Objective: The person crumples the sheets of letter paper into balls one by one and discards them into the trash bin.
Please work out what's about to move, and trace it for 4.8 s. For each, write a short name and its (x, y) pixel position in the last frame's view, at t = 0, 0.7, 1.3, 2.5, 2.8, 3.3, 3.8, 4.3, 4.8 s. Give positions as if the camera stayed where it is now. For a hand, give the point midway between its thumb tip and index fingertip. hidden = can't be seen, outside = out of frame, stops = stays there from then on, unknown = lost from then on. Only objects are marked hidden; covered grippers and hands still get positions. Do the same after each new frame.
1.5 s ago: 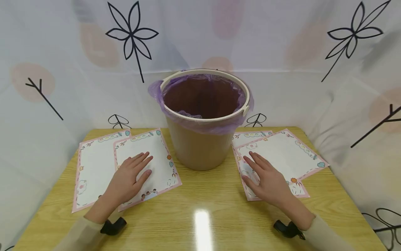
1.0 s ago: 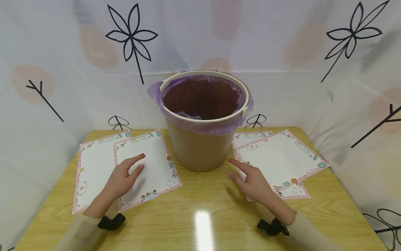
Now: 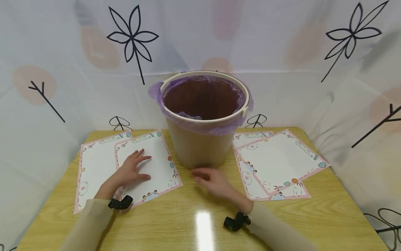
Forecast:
white letter paper sheet with pink border: (147, 169) (149, 169) (150, 169) (153, 166) (156, 163) (158, 163) (160, 162) (160, 160) (164, 155)
left hand: (155, 168) (155, 168) (157, 168) (164, 160) (163, 157) (149, 148) (147, 145) (145, 148) (142, 149)
right hand: (198, 177) (184, 178) (180, 176) (175, 172) (178, 171) (186, 169) (192, 166) (190, 169) (189, 170)

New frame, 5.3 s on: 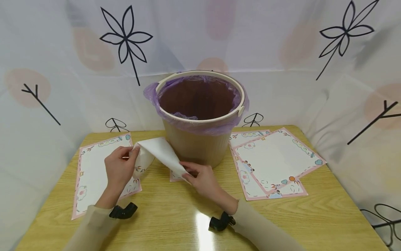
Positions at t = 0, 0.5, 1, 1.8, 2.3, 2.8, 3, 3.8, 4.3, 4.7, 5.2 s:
white letter paper sheet with pink border: (160, 153) (160, 155) (161, 157) (164, 162) (168, 165) (166, 169) (165, 172) (168, 171) (170, 169) stops
left hand: (141, 149) (150, 152) (152, 150) (155, 156) (164, 167) (165, 170) (168, 168) (172, 167) (173, 166) (171, 170) (170, 171)
right hand: (186, 170) (179, 180) (178, 184) (182, 180) (185, 177) (190, 177) (190, 177) (187, 174) (187, 174) (189, 169) (188, 167)

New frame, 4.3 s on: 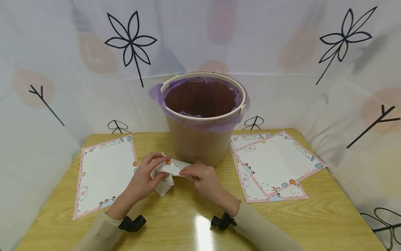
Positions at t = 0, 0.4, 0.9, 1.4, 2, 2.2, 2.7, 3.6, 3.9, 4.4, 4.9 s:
white letter paper sheet with pink border: (172, 170) (172, 172) (173, 170) (172, 169) (176, 176) (176, 179) (177, 183) (178, 192) (179, 192) (179, 185) (181, 180)
left hand: (174, 168) (173, 171) (171, 173) (171, 169) (170, 175) (171, 176) (173, 176) (184, 171) (183, 172) (178, 170) (182, 170)

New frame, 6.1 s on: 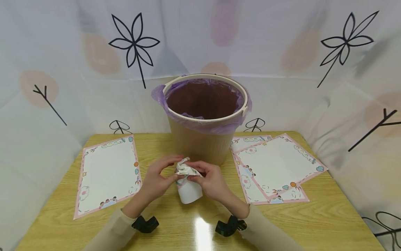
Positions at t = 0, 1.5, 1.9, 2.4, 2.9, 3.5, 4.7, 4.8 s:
left hand: (188, 168) (179, 162) (181, 161) (186, 163) (189, 167) (187, 168) (195, 181) (194, 180)
right hand: (191, 172) (200, 177) (195, 174) (195, 172) (197, 170) (197, 172) (199, 168) (199, 168)

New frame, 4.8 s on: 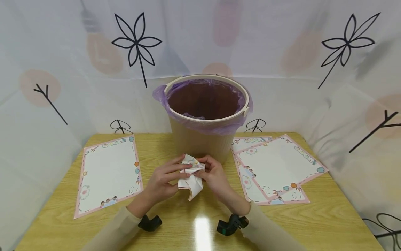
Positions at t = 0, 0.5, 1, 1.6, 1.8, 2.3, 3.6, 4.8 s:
white letter paper sheet with pink border: (192, 176) (191, 171) (190, 173) (188, 173) (189, 173) (191, 174) (191, 173) (201, 168)
left hand: (195, 180) (192, 173) (193, 169) (189, 172) (189, 172) (190, 173) (191, 168) (183, 144)
right hand: (199, 168) (198, 170) (200, 172) (194, 179) (194, 180) (194, 177) (195, 170) (206, 166)

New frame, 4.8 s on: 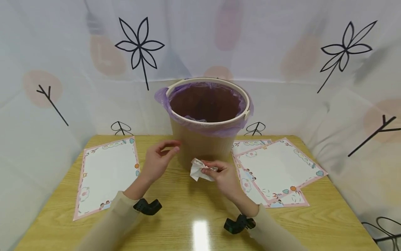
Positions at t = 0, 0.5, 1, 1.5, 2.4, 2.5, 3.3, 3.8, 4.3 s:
white letter paper sheet with pink border: (202, 170) (221, 168) (249, 153) (270, 129) (264, 88) (257, 86) (224, 91) (214, 96) (208, 113)
left hand: (185, 146) (164, 104) (174, 96) (172, 105) stops
right hand: (207, 168) (228, 165) (257, 150) (280, 125) (273, 83) (265, 79) (228, 83) (218, 89) (216, 91)

